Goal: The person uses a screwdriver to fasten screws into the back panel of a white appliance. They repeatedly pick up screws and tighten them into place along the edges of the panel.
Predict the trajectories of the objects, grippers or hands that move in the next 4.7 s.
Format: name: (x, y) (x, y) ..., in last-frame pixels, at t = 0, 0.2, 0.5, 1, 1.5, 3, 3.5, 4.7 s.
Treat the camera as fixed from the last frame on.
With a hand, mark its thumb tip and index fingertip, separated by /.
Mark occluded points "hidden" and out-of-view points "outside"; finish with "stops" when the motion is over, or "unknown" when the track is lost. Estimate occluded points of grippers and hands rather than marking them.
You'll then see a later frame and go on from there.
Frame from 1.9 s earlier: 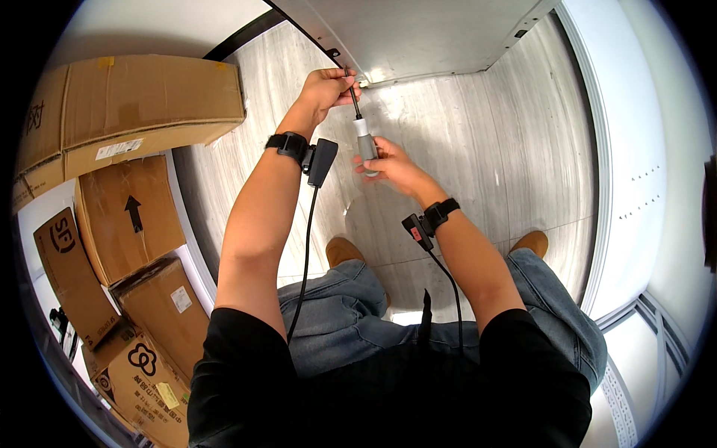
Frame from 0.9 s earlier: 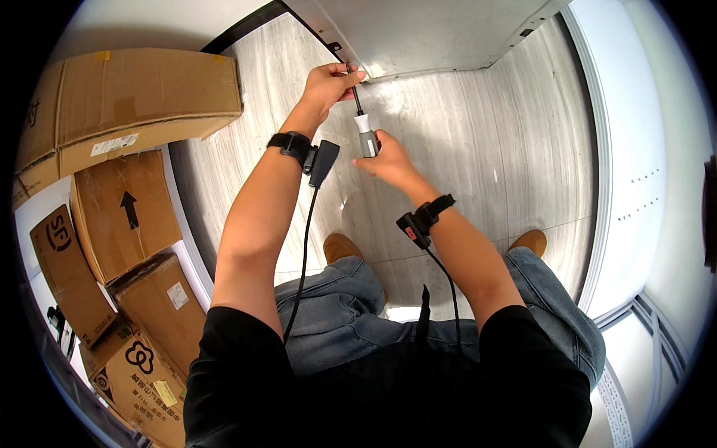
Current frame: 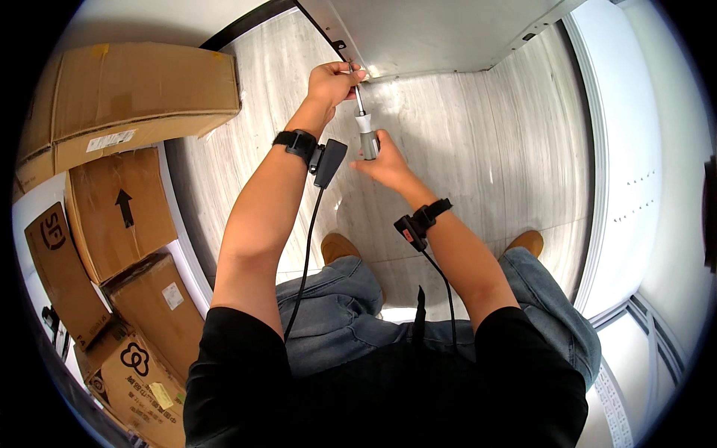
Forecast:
gray-handled screwdriver: (365, 125) (362, 128) (363, 127) (368, 128) (414, 135) (529, 183) (444, 146) (389, 139)
small metal screw: hidden hidden hidden hidden (421, 65) (625, 193) stops
left hand: (362, 72)/(358, 70) (357, 72)/(358, 69) (355, 67)/(359, 68) (352, 61)/(358, 69) (403, 63)/(408, 65) (572, 137)/(572, 134) (446, 98)/(455, 101) (380, 96)/(386, 94)
right hand: (356, 162)/(364, 142) (364, 163)/(359, 141) (360, 166)/(364, 142) (360, 163)/(376, 143) (408, 170)/(410, 153) (508, 195)/(514, 184) (436, 171)/(435, 160) (396, 157)/(390, 158)

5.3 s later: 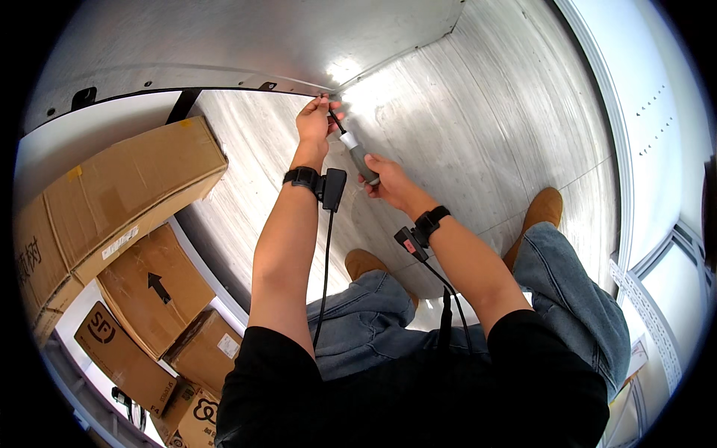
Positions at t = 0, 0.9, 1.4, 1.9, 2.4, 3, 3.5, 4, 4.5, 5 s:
gray-handled screwdriver: (350, 141) (351, 140) (350, 142) (345, 144) (348, 142) (348, 143) (350, 142) (350, 144) (422, 135) (532, 102)
small metal screw: hidden hidden hidden hidden hidden hidden hidden hidden (438, 62) (618, 61)
left hand: (325, 99)/(330, 96) (332, 100)/(329, 98) (329, 98)/(330, 94) (329, 100)/(328, 96) (333, 98)/(328, 97) (334, 98)/(329, 97) (328, 96)/(331, 95) (325, 94)/(330, 94) (394, 70)/(402, 71) (528, 29)/(530, 34)
right hand: (368, 156)/(357, 164) (358, 168)/(365, 146) (354, 172)/(358, 157) (348, 174)/(350, 162) (351, 178)/(358, 162) (355, 179)/(357, 162) (361, 175)/(356, 160) (354, 178)/(363, 156) (421, 161)/(421, 152) (533, 126)/(524, 117)

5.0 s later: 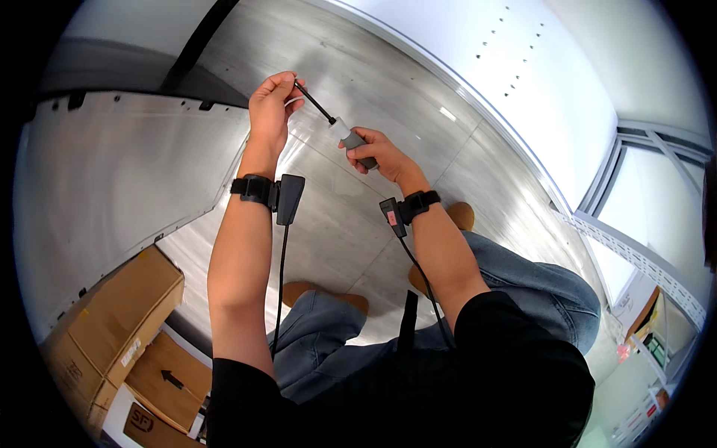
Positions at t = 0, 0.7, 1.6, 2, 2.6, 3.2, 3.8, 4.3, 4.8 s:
gray-handled screwdriver: (342, 130) (447, 147) (350, 147) (313, 174) (310, 169) (310, 167) (311, 164) (311, 161) (306, 168)
small metal screw: (295, 80) (539, 77) (455, 74) stops
left hand: (289, 75)/(297, 76) (460, 72)/(458, 69) (320, 103)/(330, 100) (280, 144)/(287, 137) (277, 141)/(281, 137) (278, 138)/(282, 135) stops
right hand: (351, 154)/(344, 148) (436, 163)/(435, 158) (350, 171)/(348, 166) (323, 191)/(322, 187) (326, 180)/(323, 185) (329, 175)/(325, 181) (319, 183)/(327, 173) (325, 186)/(328, 164) (318, 191)/(319, 177)

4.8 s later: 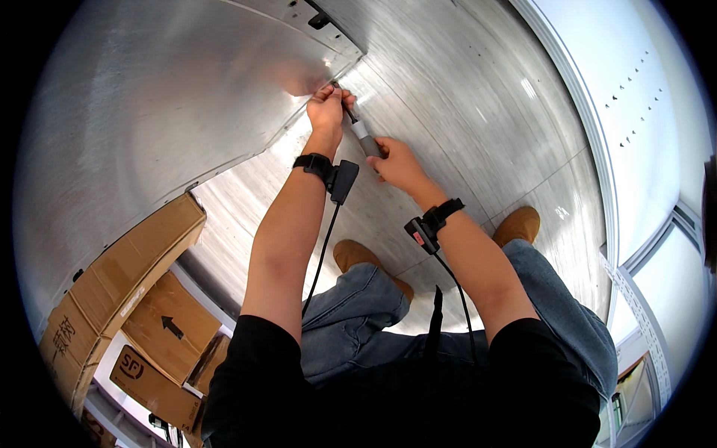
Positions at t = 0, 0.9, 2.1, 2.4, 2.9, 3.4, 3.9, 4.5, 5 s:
gray-handled screwdriver: (361, 131) (359, 133) (361, 131) (363, 130) (362, 131) (364, 131) (364, 133) (421, 130) (540, 177)
small metal screw: hidden hidden hidden hidden hidden hidden hidden (423, 66) (660, 168)
left hand: (340, 88)/(337, 88) (336, 87)/(335, 87) (344, 88)/(337, 87) (338, 89)/(336, 87) (339, 86)/(337, 86) (333, 87)/(337, 86) (333, 86)/(340, 86) (395, 64)/(403, 65) (580, 102)/(577, 100)
right hand: (369, 159)/(372, 144) (370, 162)/(372, 145) (373, 164)/(380, 140) (373, 159)/(374, 141) (372, 160)/(379, 137) (377, 153)/(375, 141) (369, 164)/(377, 143) (429, 157)/(423, 146) (536, 203)/(532, 183)

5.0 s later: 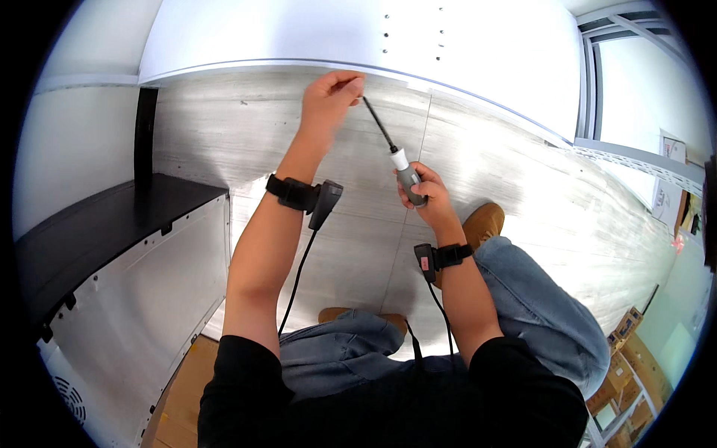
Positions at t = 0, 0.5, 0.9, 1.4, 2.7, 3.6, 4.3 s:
gray-handled screwdriver: (401, 161) (425, 156) (415, 156) (321, 199) (305, 200) stops
small metal screw: (362, 95) (440, 60) (553, 94) stops
left hand: (358, 80)/(361, 78) (412, 66)/(409, 61) (393, 71)/(389, 65) (274, 170)/(286, 164) (271, 171)/(274, 169) stops
right hand: (414, 186)/(400, 172) (432, 183)/(419, 168) (423, 181)/(411, 168) (338, 211)/(331, 209) (322, 210)/(321, 215) (314, 215)/(317, 208) (318, 215)/(322, 201)

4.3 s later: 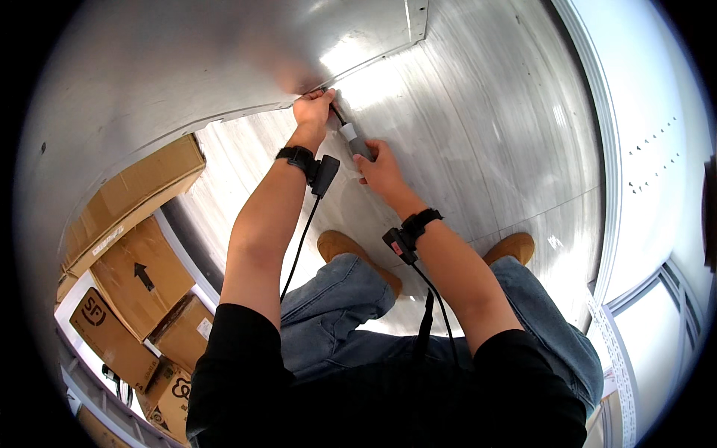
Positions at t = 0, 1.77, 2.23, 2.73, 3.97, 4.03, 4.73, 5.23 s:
right hand: (356, 155)/(364, 144) (353, 158)/(351, 161) (348, 160)/(356, 149) stops

